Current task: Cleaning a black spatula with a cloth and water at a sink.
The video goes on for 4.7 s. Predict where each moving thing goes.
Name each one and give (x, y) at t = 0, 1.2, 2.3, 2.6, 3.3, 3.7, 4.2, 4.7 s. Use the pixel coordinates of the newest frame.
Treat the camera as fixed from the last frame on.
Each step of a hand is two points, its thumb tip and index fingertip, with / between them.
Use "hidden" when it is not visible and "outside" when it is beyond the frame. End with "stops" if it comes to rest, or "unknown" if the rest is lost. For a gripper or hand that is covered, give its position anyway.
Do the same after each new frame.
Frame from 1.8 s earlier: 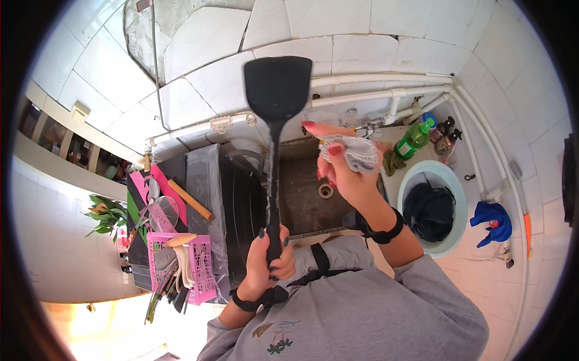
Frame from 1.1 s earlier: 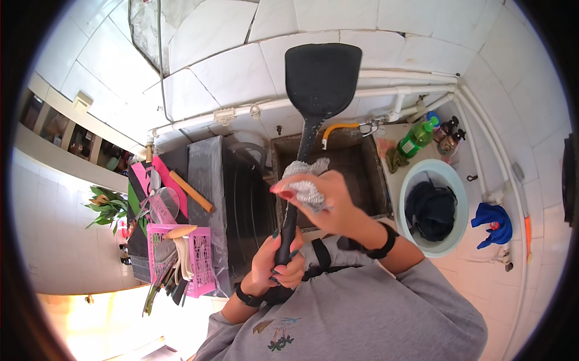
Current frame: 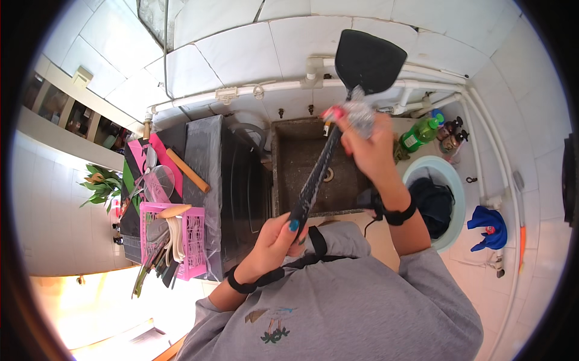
black spatula: (344, 113) (349, 133) (306, 153) (301, 159) (310, 161) (308, 161) (306, 160) (297, 136)
gray-white dishcloth: (356, 116) (373, 132) (337, 149) (394, 104) (320, 124) (318, 157) (301, 162) (286, 195)
left hand: (291, 218)/(299, 235) (303, 238)/(299, 236) (294, 246)/(288, 238) (294, 245)/(288, 239) (300, 236)/(298, 226) (293, 242)/(294, 230) (289, 238)/(289, 223) (285, 226)/(287, 213)
right hand: (325, 131)/(323, 124) (352, 121)/(341, 119) (332, 154)/(326, 127) (373, 103)/(384, 82) (313, 135)/(318, 105) (320, 164)/(312, 157) (297, 161)/(292, 149) (289, 196)/(278, 189)

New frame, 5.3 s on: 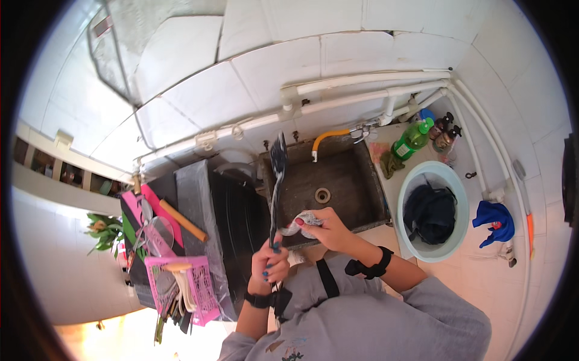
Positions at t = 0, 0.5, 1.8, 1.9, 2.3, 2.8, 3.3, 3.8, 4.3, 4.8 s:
black spatula: (276, 190) (313, 211) (308, 185) (308, 185) (309, 182) (306, 180) (319, 188) (317, 189) (309, 184) (299, 184)
gray-white dishcloth: (303, 223) (355, 158) (380, 155) stops
left hand: (273, 255)/(274, 249) (310, 236)/(315, 238) (323, 209)/(324, 204) (323, 208)/(324, 204) (326, 213)/(323, 202) (301, 179)/(309, 177) (311, 183)/(318, 182) stops
right hand: (301, 229)/(298, 226) (355, 160)/(357, 159) (356, 179)/(371, 166) (349, 186)/(362, 170) (318, 202)/(317, 202) (319, 196)/(318, 195) (337, 210)/(339, 211) (343, 210)/(346, 209) (337, 201)/(339, 200) (327, 201)/(329, 201)

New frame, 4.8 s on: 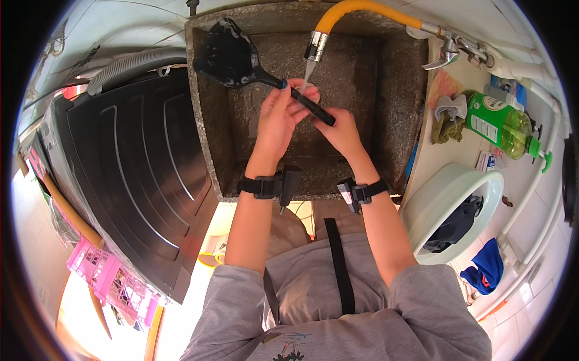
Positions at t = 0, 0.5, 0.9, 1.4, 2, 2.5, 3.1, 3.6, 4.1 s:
black spatula: (270, 80) (257, 99) (225, 103) (279, 94) (297, 104) (291, 103) (248, 122) (281, 114) (318, 122)
left hand: (298, 92)/(304, 85) (289, 107)/(289, 95) (257, 102)/(255, 90) (265, 86)/(274, 73) (283, 97)/(295, 91) (288, 103)/(287, 92) (252, 131)/(246, 118) (249, 123)/(254, 107) (249, 117)/(267, 104)
right hand: (317, 122)/(321, 120) (284, 110)/(286, 100) (282, 113)/(286, 107) (317, 118)/(320, 113) (357, 134)/(356, 124) (295, 96)/(293, 90) (317, 90)/(317, 96) (371, 100)/(368, 110) (412, 119)/(407, 129)

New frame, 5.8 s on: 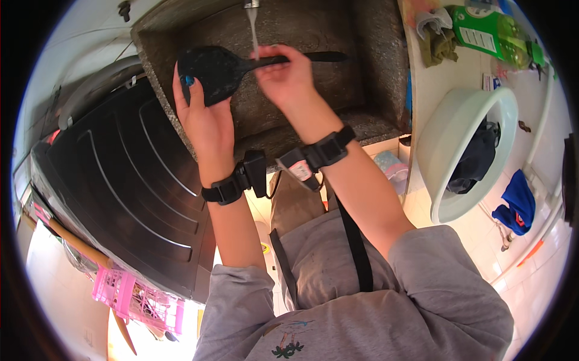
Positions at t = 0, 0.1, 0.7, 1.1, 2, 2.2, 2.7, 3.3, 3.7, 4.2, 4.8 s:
black spatula: (261, 62) (261, 62) (233, 73) (282, 67) (276, 69) (263, 59) (263, 75) (244, 121) (227, 141) (222, 136) (257, 137)
left hand: (194, 76)/(186, 59) (198, 82)/(183, 65) (176, 117)/(152, 102) (202, 90)/(224, 81) (211, 91)/(211, 81) (212, 94)/(212, 83) (217, 121)/(216, 107) (224, 176)/(214, 158) (206, 220)/(195, 205) (210, 207)/(205, 195) (252, 203)/(248, 184)
right hand: (279, 47)/(270, 49) (250, 55)/(245, 55) (294, 39)/(297, 48) (352, 43)/(357, 61) (322, 42)/(320, 42) (272, 46)/(269, 43) (272, 39)/(275, 46) (248, 49)/(253, 54) (290, 32)/(287, 32) (262, 53)/(261, 58) (250, 60)/(255, 73)

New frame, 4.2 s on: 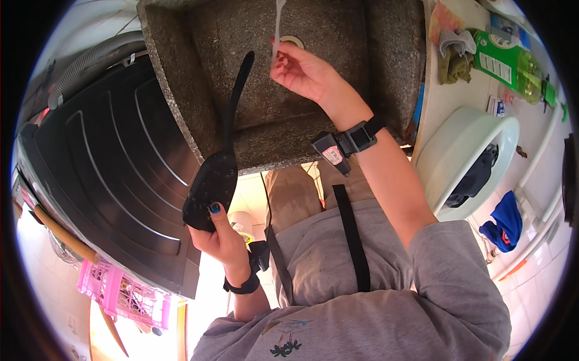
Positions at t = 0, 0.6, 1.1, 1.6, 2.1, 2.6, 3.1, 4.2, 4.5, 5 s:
black spatula: (229, 129) (266, 134) (266, 100) (335, 64) (308, 63) (275, 61) (303, 58) (314, 41) (286, 51) (280, 101)
left hand: (211, 206)/(205, 192) (256, 204)/(253, 183) (232, 167)/(214, 141) (260, 77)/(277, 63) (235, 78)/(232, 63) (258, 96)/(249, 74) (227, 106)/(224, 81) (278, 61)/(287, 51) (263, 79)/(264, 67) (247, 145)/(246, 124)
right hand: (279, 44)/(277, 49) (267, 50)/(270, 64) (313, 19)/(321, 41) (420, 54)/(412, 64) (384, 58)/(373, 55) (285, 56)/(277, 58) (307, 34)/(314, 56) (317, 34)/(302, 32) (274, 49)/(272, 54) (291, 44)/(290, 55)

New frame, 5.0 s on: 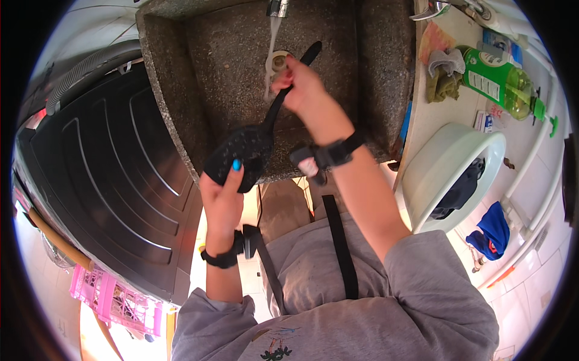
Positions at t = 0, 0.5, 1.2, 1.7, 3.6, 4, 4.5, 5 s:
black spatula: (270, 119) (248, 159) (179, 251) (177, 304) hidden hidden hidden outside
left hand: (238, 163)/(237, 142) (222, 227)/(216, 208) (169, 306)/(164, 286) (147, 343)/(139, 321) unknown
right hand: (283, 61)/(281, 72) (258, 74)/(265, 79) (402, 12)/(399, 5) (348, 58)/(330, 13) unknown

